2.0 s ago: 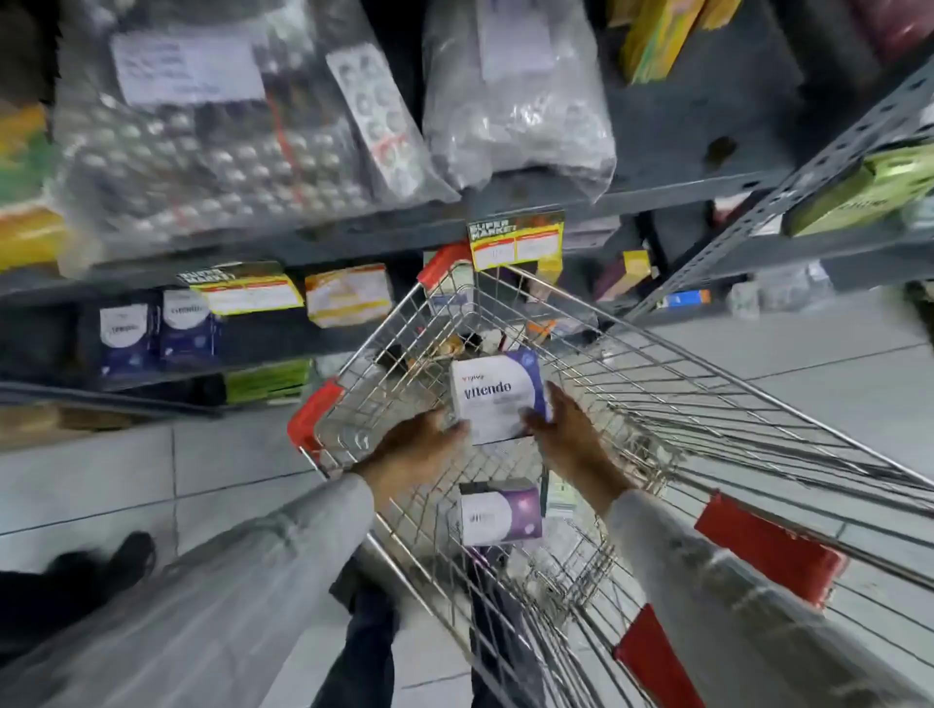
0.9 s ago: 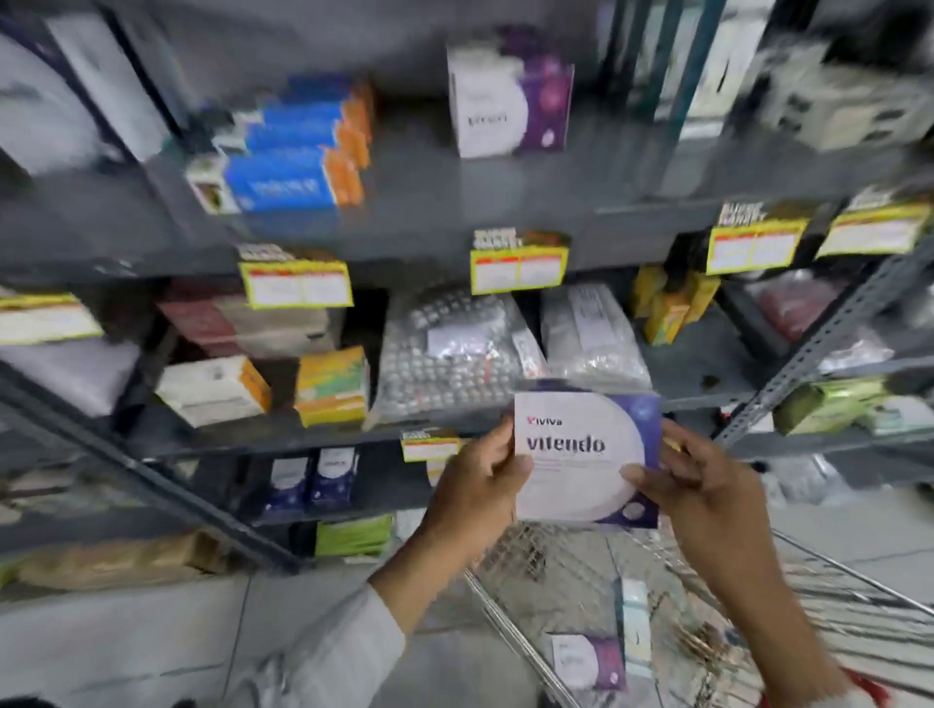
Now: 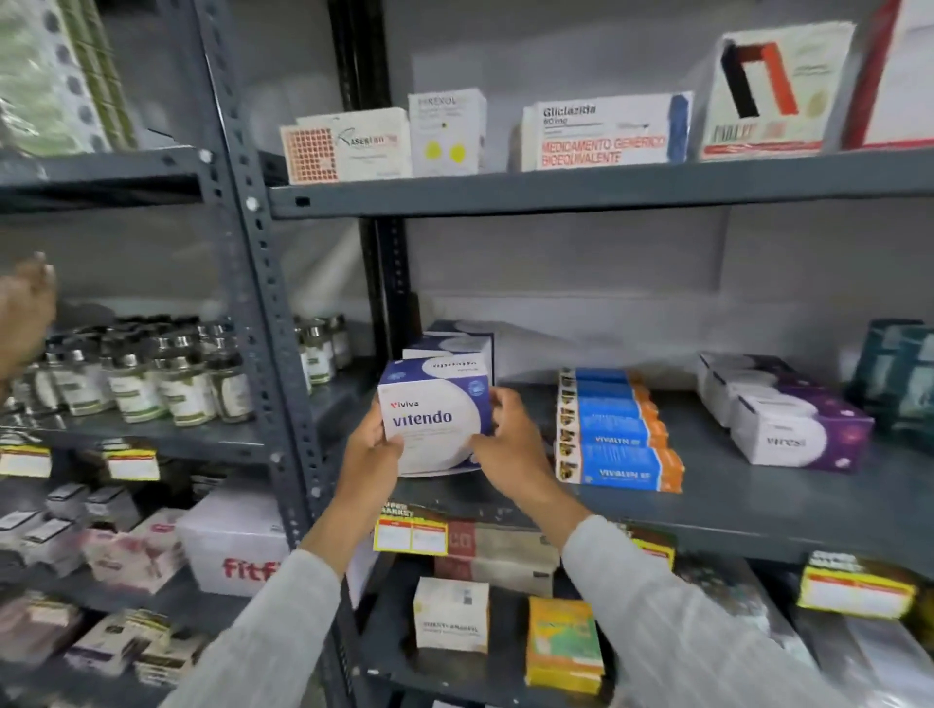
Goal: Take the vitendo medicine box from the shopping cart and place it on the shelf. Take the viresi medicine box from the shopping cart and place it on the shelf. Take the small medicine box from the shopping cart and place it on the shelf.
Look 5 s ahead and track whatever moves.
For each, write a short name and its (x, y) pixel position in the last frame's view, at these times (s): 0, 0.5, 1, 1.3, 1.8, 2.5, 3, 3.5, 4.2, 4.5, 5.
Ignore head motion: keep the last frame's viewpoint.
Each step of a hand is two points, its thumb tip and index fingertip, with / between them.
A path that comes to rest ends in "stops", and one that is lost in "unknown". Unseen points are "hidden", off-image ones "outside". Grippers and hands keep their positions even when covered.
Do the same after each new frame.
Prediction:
white and blue Vitendo box: (435, 416) (433, 414) (489, 425) stops
white and purple Viresi box: outside outside outside outside outside outside outside (845, 474) (839, 479) stops
left hand: (393, 456)/(413, 393) (392, 448)/(380, 394) (683, 695)/(662, 639) outside outside outside (837, 633)/(828, 595) (785, 512)/(746, 487) (831, 623)/(822, 572) outside outside
right hand: (466, 440)/(480, 395) (463, 442)/(484, 392) outside/(788, 701) outside outside outside outside (891, 491)/(879, 422) outside outside outside

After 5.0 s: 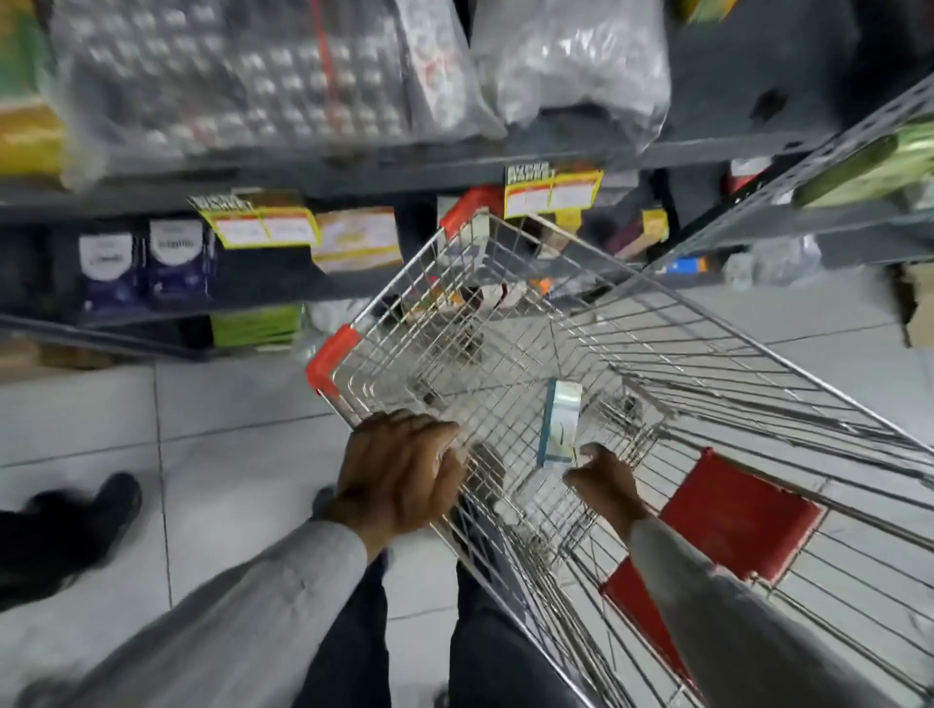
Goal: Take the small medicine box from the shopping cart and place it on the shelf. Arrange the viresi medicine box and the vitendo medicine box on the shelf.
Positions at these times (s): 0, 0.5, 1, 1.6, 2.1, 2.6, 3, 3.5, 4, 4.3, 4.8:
small teal and white box: (560, 422) (557, 415) (577, 399) hidden hidden hidden hidden hidden hidden hidden hidden
left hand: (454, 459)/(455, 431) (453, 458)/(452, 444) (457, 403)/(471, 348) unknown
right hand: (569, 481)/(577, 455) (546, 442)/(577, 422) (553, 460)/(597, 388) unknown

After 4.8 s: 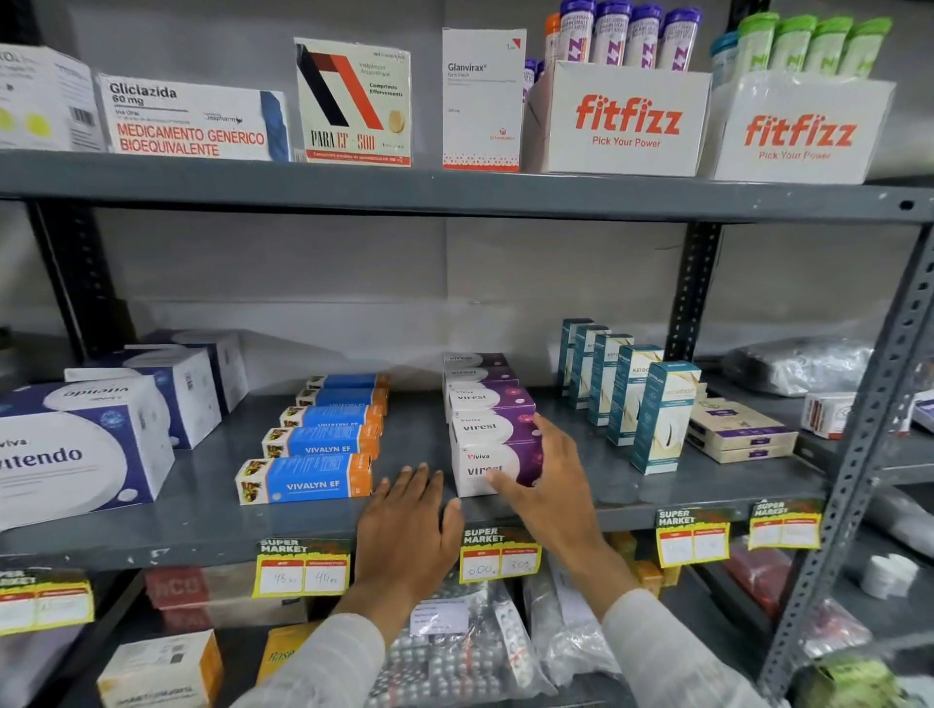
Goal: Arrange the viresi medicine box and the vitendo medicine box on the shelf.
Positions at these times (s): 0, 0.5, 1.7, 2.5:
white and purple Viresi box: (496, 454) (501, 451) (518, 450) (518, 450)
left hand: (454, 499)/(436, 471) (455, 499)/(436, 471) (293, 487)/(294, 454) outside/(5, 441)
right hand: (488, 471)/(534, 416) (464, 464)/(523, 421) (437, 423)/(445, 390) (73, 421)/(89, 424)

